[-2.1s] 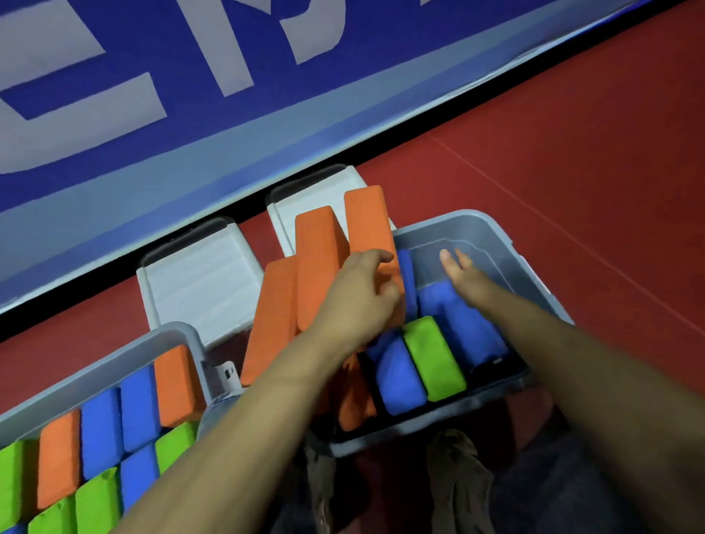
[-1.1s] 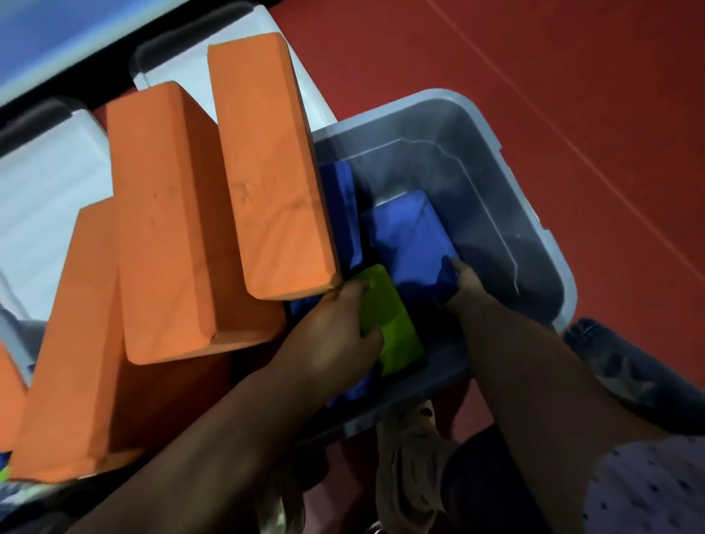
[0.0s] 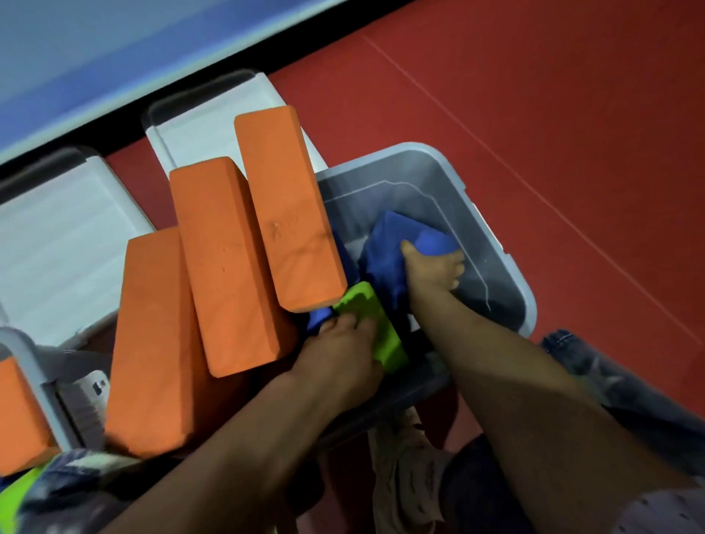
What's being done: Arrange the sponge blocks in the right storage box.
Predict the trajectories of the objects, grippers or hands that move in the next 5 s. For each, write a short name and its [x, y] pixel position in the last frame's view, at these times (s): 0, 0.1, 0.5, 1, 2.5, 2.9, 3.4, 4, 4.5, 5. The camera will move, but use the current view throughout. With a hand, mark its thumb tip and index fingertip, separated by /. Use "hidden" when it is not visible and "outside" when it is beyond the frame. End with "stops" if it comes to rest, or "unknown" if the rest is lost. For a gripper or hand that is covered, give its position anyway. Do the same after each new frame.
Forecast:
orange sponge block: [290, 209] [290, 209] [290, 209] [290, 209] [321, 195] [401, 183] [411, 150] [489, 132] [425, 208] [412, 227]
orange sponge block: [228, 268] [228, 268] [228, 268] [246, 274] [236, 254] [230, 252] [356, 318] [330, 264] [330, 257] [333, 255]
blue sponge block: [401, 253] [407, 236] [374, 223] [363, 221] hidden hidden hidden [382, 266] stops
left hand: [377, 359]/[374, 311] [376, 356]/[374, 303] [392, 332]/[381, 292] [256, 190]/[248, 168] [287, 262]/[228, 222] [302, 172]/[244, 195] [325, 206]/[333, 198] [308, 262]/[282, 269] [346, 296]/[327, 311] [349, 289]/[325, 300]
right hand: [402, 241]/[452, 253] [394, 239]/[450, 221] [347, 220]/[388, 185] [348, 229]/[360, 206] [310, 187]/[378, 96] [414, 163]/[599, 66] [675, 34]/[611, 85] [546, 137]/[634, 58] [429, 234]/[464, 177] [392, 250]/[414, 234]

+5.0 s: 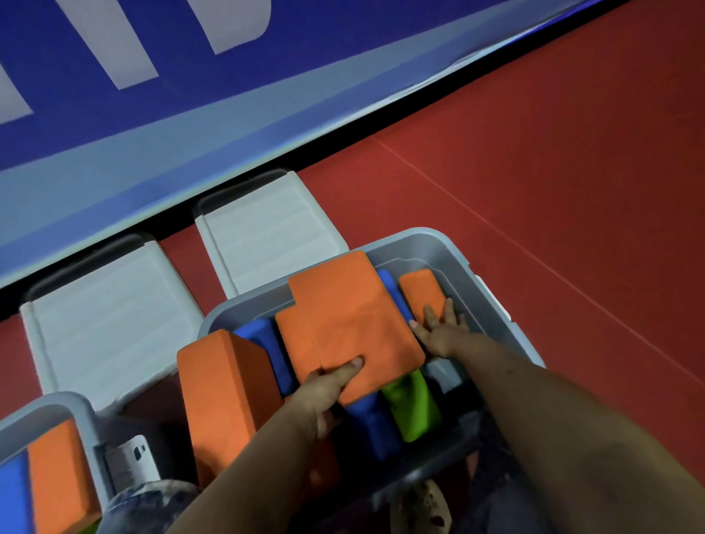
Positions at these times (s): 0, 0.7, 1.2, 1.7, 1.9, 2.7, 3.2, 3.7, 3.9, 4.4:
orange sponge block: [355, 325] [341, 292] [434, 338] [512, 381] [507, 371] [491, 344] [501, 321] [514, 325] [513, 317] [482, 342]
orange sponge block: [228, 399] [228, 399] [232, 461] [241, 446] [250, 408] [337, 362] [319, 362] [330, 329] stops
left hand: [369, 356]/[347, 367] [346, 315]/[348, 325] [269, 364]/[231, 334] [263, 473]/[178, 406] [229, 400]/[178, 365] [304, 350]/[287, 333] [340, 377]/[337, 329] [399, 327]/[425, 307] [397, 323]/[421, 298] [410, 305]/[406, 284]
right hand: [407, 320]/[426, 304] [424, 253]/[396, 298] [460, 304]/[574, 205] [481, 332]/[512, 257] [481, 310]/[504, 239] [463, 277]/[478, 237] [489, 289]/[516, 236] [479, 281]/[489, 236] [487, 280]/[499, 232] [460, 324]/[471, 267]

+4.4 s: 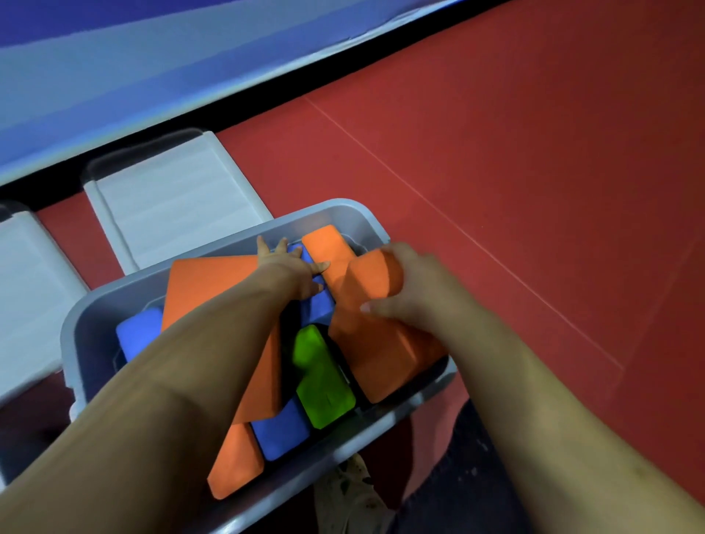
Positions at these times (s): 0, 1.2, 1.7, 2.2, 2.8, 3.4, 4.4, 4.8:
orange sponge block: [380, 327] [358, 358] [349, 344] [350, 354] [354, 358] stops
orange sponge block: [220, 319] [215, 349] [218, 344] [191, 352] outside outside [91, 524] [113, 508]
left hand: [325, 285]/[325, 261] [196, 380]/[125, 354] [198, 389]/[190, 386] [165, 368]/[139, 372] outside outside [95, 404]/[38, 411] [88, 408]/[85, 404]
right hand: [363, 307]/[379, 243] [337, 363]/[374, 298] [338, 337]/[354, 308] [332, 333]/[348, 304] [192, 497]/[190, 451] [255, 477]/[209, 461] [143, 442]/[169, 444] [96, 527]/[153, 448]

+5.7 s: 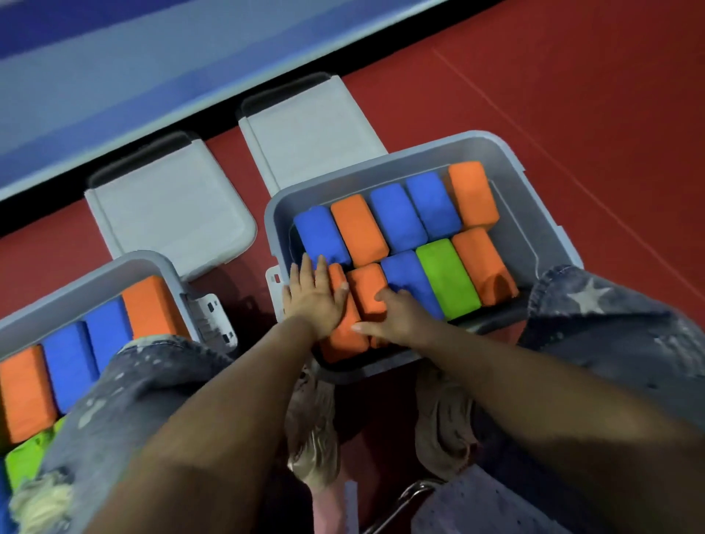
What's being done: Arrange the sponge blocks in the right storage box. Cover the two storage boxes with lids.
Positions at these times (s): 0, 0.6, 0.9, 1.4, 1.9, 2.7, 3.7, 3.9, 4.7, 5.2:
left hand: [344, 279]/[320, 253] [346, 358]/[325, 274] [343, 344]/[324, 272] [347, 343]/[334, 274] [347, 340]/[332, 274] [349, 329]/[342, 282] [340, 255]/[327, 231] [341, 245]/[319, 214] [333, 237]/[315, 223] [285, 178]/[279, 182]
right hand: [352, 329]/[376, 298] [472, 294]/[468, 269] [475, 294]/[476, 269] [411, 306]/[405, 289] [401, 341]/[395, 345] [355, 331]/[345, 304] [459, 208]/[482, 192] [464, 199]/[487, 174] [374, 183]/[382, 165] [314, 155]/[312, 140]

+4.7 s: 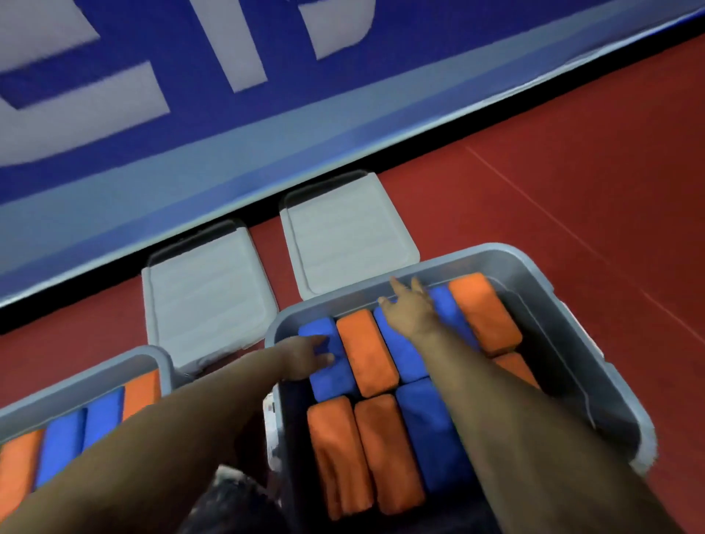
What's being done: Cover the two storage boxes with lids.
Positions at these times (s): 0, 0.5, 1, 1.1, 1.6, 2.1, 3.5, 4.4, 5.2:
white box lid: [347, 233] [347, 233] [347, 240] [347, 242] [347, 192] [511, 228] [416, 372] [430, 368] [404, 376]
left hand: [329, 353]/[318, 332] [303, 275]/[299, 277] [308, 317]/[315, 292] [308, 311]/[316, 297] [324, 215]/[310, 207] [530, 342]/[470, 303] [302, 482]/[276, 420] [313, 482]/[300, 457] [303, 471]/[275, 435]
right hand: [379, 297]/[392, 276] [326, 260]/[328, 244] [342, 253]/[346, 243] [342, 252]/[347, 242] [374, 194]/[410, 201] [482, 246]/[547, 235] [625, 411]/[629, 402] [457, 417]/[480, 369] [552, 359]/[563, 330]

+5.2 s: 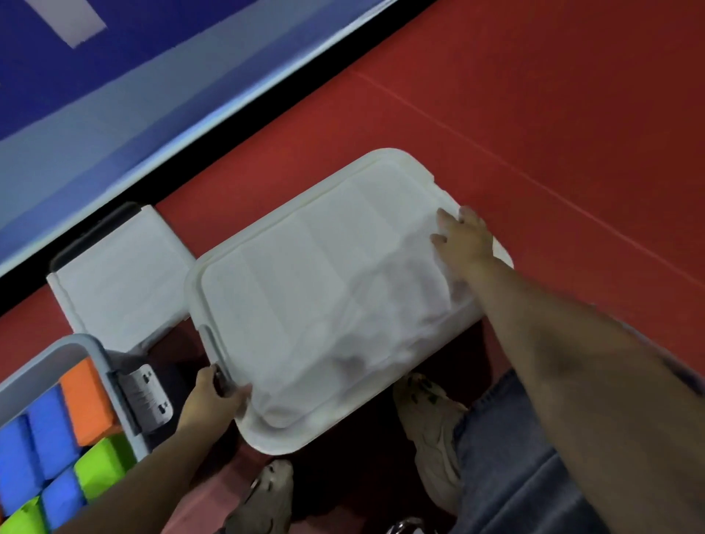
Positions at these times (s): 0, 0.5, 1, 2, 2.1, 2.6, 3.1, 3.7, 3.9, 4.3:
white box lid: [344, 299] [337, 302] [329, 302] [405, 231] [405, 231] [405, 231] [405, 231] [405, 231] [405, 231] hidden
gray storage box with sponge blocks: [61, 446] [61, 446] [61, 446] [12, 521] [21, 520] [126, 474] [165, 426] stops
left hand: [252, 386]/[221, 368] [264, 386]/[220, 375] [269, 385]/[208, 352] [165, 444]/[160, 434] [147, 438]/[163, 436] [190, 402]/[245, 399] outside outside/[13, 361] [24, 337]/[57, 348] [56, 342]/[73, 350]
right hand: [433, 235]/[440, 210] [441, 222]/[470, 221] [451, 215]/[462, 200] [158, 380]/[164, 353] [151, 397]/[153, 370] [201, 402]/[210, 388] [75, 420]/[83, 362] [129, 286]/[132, 277] [159, 308]/[160, 298] [187, 318]/[160, 314]

